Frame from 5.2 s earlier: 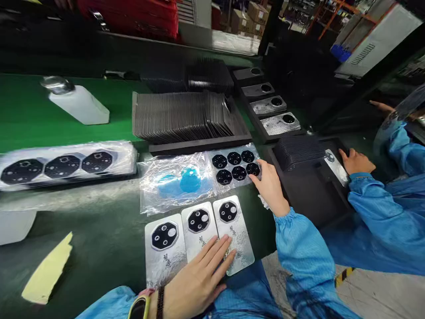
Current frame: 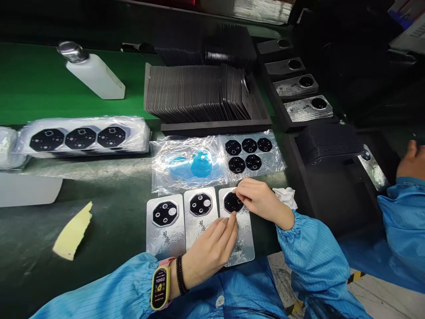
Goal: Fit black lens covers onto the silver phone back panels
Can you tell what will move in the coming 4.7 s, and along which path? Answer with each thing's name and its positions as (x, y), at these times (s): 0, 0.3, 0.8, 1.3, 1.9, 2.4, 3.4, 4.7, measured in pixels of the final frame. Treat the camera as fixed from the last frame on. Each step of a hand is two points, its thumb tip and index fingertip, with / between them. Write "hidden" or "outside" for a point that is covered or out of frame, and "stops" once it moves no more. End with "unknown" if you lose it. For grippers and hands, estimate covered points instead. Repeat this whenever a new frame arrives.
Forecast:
black octagonal lens cover: (233, 202) (233, 202) (233, 202) (232, 202) (233, 204) (247, 227) (234, 284) (231, 282)
silver phone back panel: (237, 226) (237, 226) (237, 226) (237, 226) (237, 226) (243, 242) (239, 308) (238, 309)
left hand: (228, 234)/(237, 220) (228, 234)/(236, 221) (227, 234)/(236, 221) (228, 234)/(235, 221) (225, 233)/(237, 221) (226, 225)/(220, 187) (238, 264)/(215, 287) (235, 256)/(217, 284)
right hand: (240, 190)/(244, 204) (238, 192)/(240, 206) (240, 192)/(237, 206) (236, 194)/(236, 207) (250, 192)/(238, 195) (258, 210)/(272, 208) (253, 268)/(261, 274) (250, 265)/(250, 273)

